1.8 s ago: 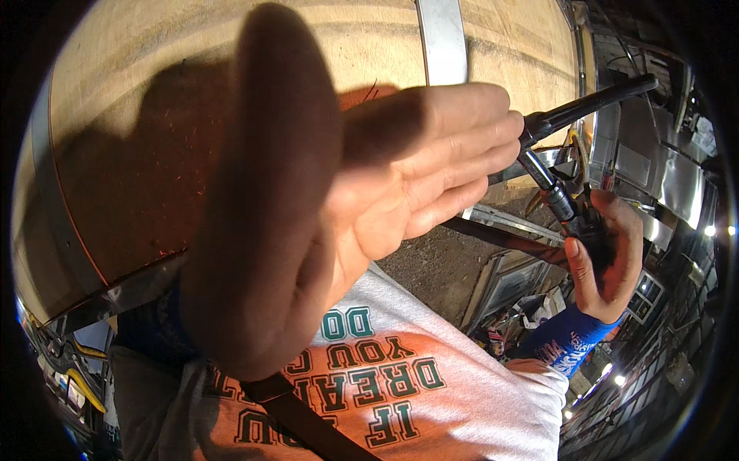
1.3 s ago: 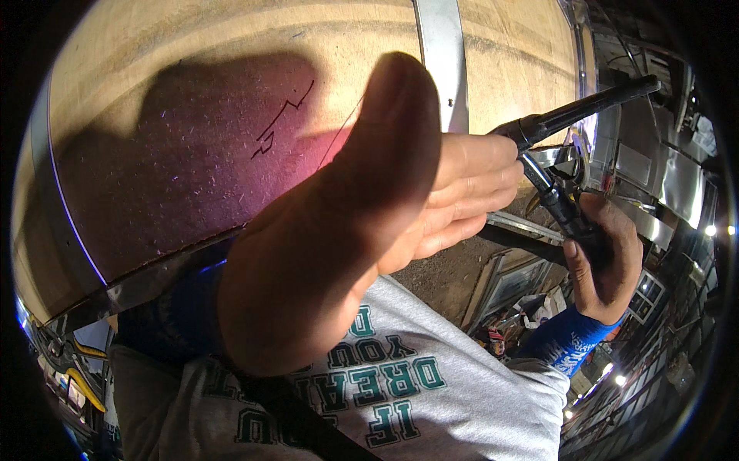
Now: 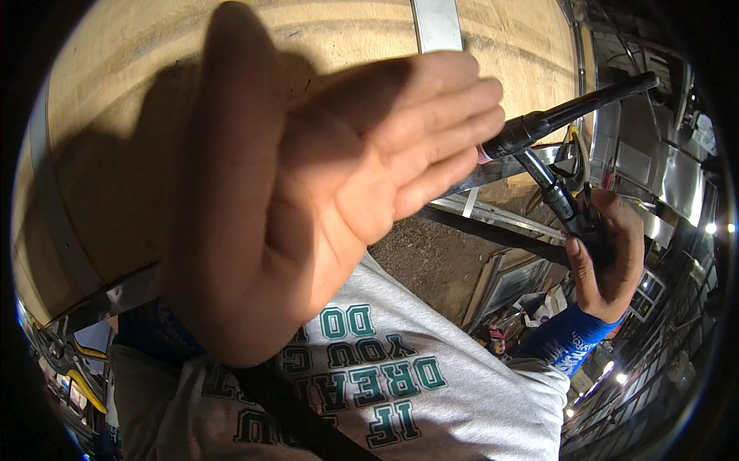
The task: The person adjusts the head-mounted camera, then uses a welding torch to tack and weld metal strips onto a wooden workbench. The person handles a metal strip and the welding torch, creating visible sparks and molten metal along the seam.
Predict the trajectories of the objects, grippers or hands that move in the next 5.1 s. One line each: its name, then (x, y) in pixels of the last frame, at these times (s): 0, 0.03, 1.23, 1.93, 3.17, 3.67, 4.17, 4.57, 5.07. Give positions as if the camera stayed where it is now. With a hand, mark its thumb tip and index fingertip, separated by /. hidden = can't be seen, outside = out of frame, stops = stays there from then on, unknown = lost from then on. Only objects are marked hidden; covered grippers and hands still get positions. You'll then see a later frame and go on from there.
black TIG welding torch: (548, 186) (549, 188) (552, 179) (550, 180) (639, 154) (608, 64) hidden hidden hidden
right hand: (569, 239)/(596, 197) (569, 240)/(596, 198) (572, 234)/(600, 194) (569, 233)/(593, 194) (603, 200)/(632, 178) unknown

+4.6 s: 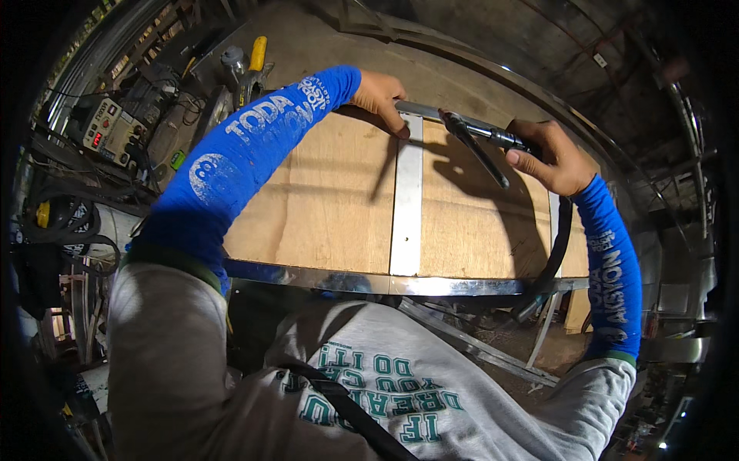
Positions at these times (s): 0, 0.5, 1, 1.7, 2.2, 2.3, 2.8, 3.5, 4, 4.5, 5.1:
black TIG welding torch: (491, 135) (474, 141) (473, 134) (473, 133) (471, 139) (473, 148) (479, 132) (473, 133) (477, 130) (473, 137) (475, 139)
left hand: (401, 136)/(396, 123) (432, 80)/(413, 101) (446, 77)/(417, 104) (451, 88)/(428, 82) (443, 77)/(427, 80) (443, 76)/(428, 79) (442, 76)/(441, 79) (446, 91)/(427, 89) (446, 90)/(426, 87) (444, 86)/(431, 82) (442, 81)/(431, 81)
right hand: (503, 154)/(511, 145) (488, 152)/(496, 147) (490, 146)/(498, 146) (490, 143)/(497, 147) (489, 151)/(498, 149) (489, 154)/(499, 153) (498, 147)/(503, 141) (495, 147)/(497, 138) (494, 143)/(501, 145) (494, 151)/(496, 142) (497, 149)/(498, 136)

